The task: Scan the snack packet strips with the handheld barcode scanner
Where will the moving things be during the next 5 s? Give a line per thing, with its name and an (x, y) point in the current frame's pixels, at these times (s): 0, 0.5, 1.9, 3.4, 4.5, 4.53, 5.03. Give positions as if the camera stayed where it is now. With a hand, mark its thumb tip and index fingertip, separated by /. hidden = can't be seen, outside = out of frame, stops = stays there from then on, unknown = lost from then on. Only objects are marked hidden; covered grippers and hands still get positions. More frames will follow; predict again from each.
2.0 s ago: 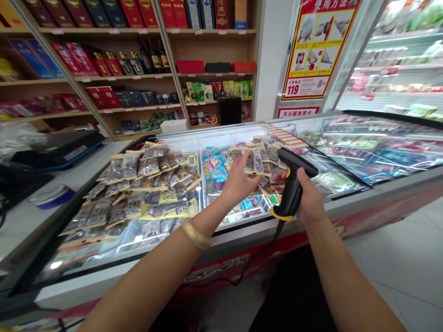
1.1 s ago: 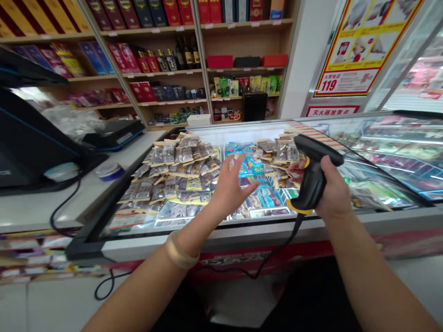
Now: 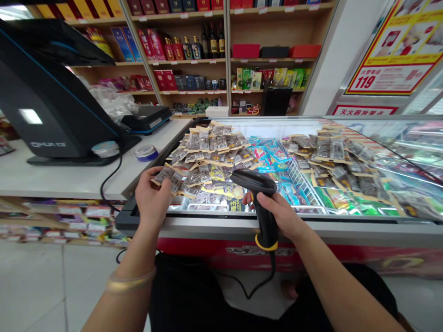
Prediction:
black and yellow barcode scanner: (263, 205) (263, 206) (377, 206) (227, 195) (265, 197) (269, 198) (280, 204)
clear snack packet with tan edges: (170, 178) (214, 165) (332, 177) (353, 194) stops
clear snack packet with tan edges: hidden (171, 182) (171, 182) (174, 179) (198, 175) (206, 174) (227, 169)
left hand: (168, 180)/(163, 170) (216, 179)/(205, 173) (303, 185)/(319, 179) (176, 181)/(161, 170) (198, 169)/(187, 163) (206, 168)/(195, 161) (227, 161)/(220, 155)
right hand: (257, 194)/(248, 204) (257, 198)/(249, 208) (390, 197)/(357, 198) (220, 177)/(216, 192) (261, 187)/(251, 197) (267, 187)/(257, 198) (269, 192)/(264, 206)

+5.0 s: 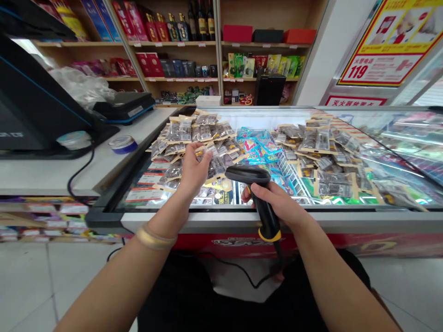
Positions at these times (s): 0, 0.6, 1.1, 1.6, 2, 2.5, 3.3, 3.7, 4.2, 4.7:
black and yellow barcode scanner: (260, 197) (260, 195) (362, 174) (366, 178) (346, 172) (247, 189) (246, 193) (244, 196) (240, 199) (274, 188)
clear snack packet with tan edges: (210, 161) (210, 158) (298, 142) (296, 172) stops
clear snack packet with tan edges: hidden hidden hidden hidden hidden (179, 167) (185, 167) (194, 161) (195, 159) (231, 151)
left hand: (210, 153)/(203, 146) (210, 152)/(203, 147) (302, 155)/(286, 131) (321, 177)/(285, 147) (268, 156)/(254, 134) (189, 172)/(175, 162) (196, 173)/(186, 166) (190, 173)/(191, 156) (194, 176)/(193, 155) (232, 173)/(230, 150)
right hand: (249, 185)/(246, 199) (253, 183)/(248, 198) (384, 158)/(348, 167) (385, 165)/(352, 172) (361, 157)/(329, 167) (245, 173)/(234, 186) (241, 178)/(233, 192) (237, 184)/(230, 197) (231, 189)/(229, 202) (277, 175)/(261, 185)

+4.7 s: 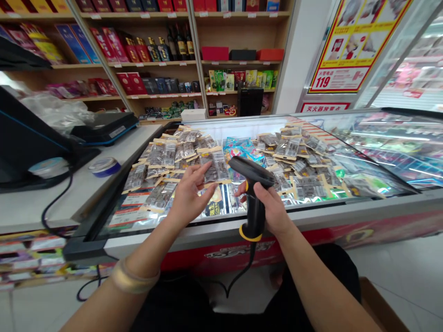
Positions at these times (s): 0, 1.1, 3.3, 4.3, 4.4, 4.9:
black and yellow barcode scanner: (255, 196) (293, 174) (217, 205) (315, 158) (314, 154) (315, 152)
clear snack packet with tan edges: (162, 195) (162, 195) hidden (286, 159) (286, 156) (283, 174)
left hand: (217, 186)/(214, 163) (231, 169)/(222, 157) unknown
right hand: (255, 183)/(243, 194) (298, 159)/(282, 169) (207, 190)/(208, 206) (321, 138)/(307, 152) (319, 136)/(306, 150) (323, 132)/(305, 146)

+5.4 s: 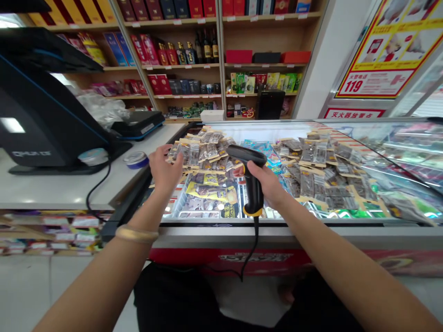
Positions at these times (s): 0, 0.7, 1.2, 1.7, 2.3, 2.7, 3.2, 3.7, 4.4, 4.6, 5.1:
black and yellow barcode scanner: (253, 177) (242, 178) (238, 190) (249, 183) (363, 167) (354, 172) (334, 169) (341, 162) (258, 169) (243, 174) (239, 186)
clear snack packet with tan edges: (176, 153) (178, 149) (194, 159) (251, 160) (310, 161) (310, 165) hidden hidden hidden hidden hidden
clear snack packet with tan edges: (162, 172) (162, 172) (162, 172) (162, 172) (162, 172) (162, 172) (162, 172) (162, 172) (164, 170) (165, 169) (154, 165)
left hand: (182, 155)/(174, 148) (184, 154)/(177, 158) (197, 158)/(192, 162) unknown
right hand: (249, 159)/(240, 174) (238, 159)/(231, 176) (227, 176)/(227, 192) (244, 167)/(238, 184) (379, 145)/(347, 160) (365, 152)/(339, 165) (337, 148)/(322, 163) (345, 139)/(330, 155) (254, 150)/(246, 167) (239, 156)/(230, 172) (233, 169)/(225, 187)

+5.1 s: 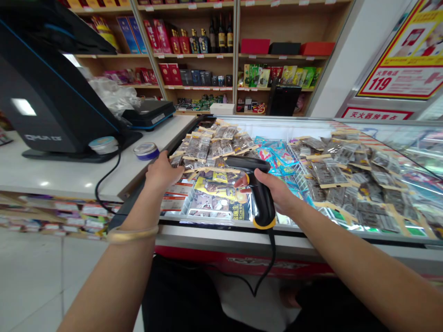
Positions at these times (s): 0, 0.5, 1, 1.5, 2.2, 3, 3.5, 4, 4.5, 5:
black and yellow barcode scanner: (260, 187) (262, 187) (307, 183) (313, 197) (312, 194) (391, 166) (400, 156) (274, 169) (270, 179) (270, 182)
clear snack packet with tan edges: (165, 158) (153, 152) (236, 135) (254, 150) (257, 150) (342, 164) stops
clear snack packet with tan edges: hidden hidden hidden hidden (198, 146) (198, 146) (198, 146) (196, 148) (201, 144) (207, 139)
right hand: (255, 169)/(242, 187) (261, 167)/(247, 186) (313, 165)/(289, 180) (314, 180)/(293, 193) (312, 177)/(292, 190) (409, 144)/(376, 155) (428, 129)/(378, 138) (275, 149)/(261, 168) (267, 159)/(256, 178) (267, 163)/(257, 182)

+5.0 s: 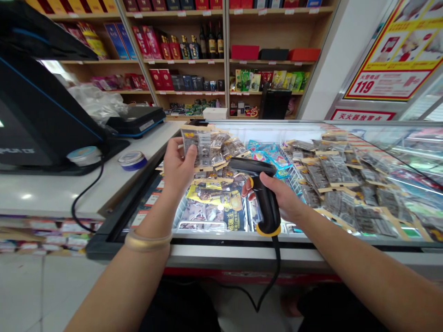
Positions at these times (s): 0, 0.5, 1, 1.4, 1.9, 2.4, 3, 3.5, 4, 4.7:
black and yellow barcode scanner: (264, 192) (261, 199) (301, 179) (423, 161) (410, 172) (305, 163) (281, 173) (280, 180) (278, 182) (374, 155)
clear snack packet with tan edges: (197, 148) (213, 153) (239, 149) (337, 150) (342, 160) (342, 171) (342, 171) (342, 171) (342, 171) hidden
clear snack packet with tan edges: hidden hidden hidden (221, 135) (221, 135) (221, 135) (217, 134) (235, 139) (235, 140) (290, 136)
left hand: (198, 145)/(190, 145) (214, 155)/(205, 153) (239, 149)/(229, 133) (339, 153)/(328, 133) (345, 169)/(339, 144) (214, 132)/(210, 123) (220, 139)/(213, 131) (239, 141)/(228, 140) (238, 143)/(231, 142) (292, 134)/(276, 118)
right hand: (260, 172)/(250, 191) (254, 180)/(247, 198) (306, 157)/(281, 176) outside/(396, 154) (429, 145)/(388, 161) (311, 136)/(288, 159) (283, 152)/(267, 171) (279, 159)/(265, 179) (274, 160)/(263, 181) (395, 128)/(353, 148)

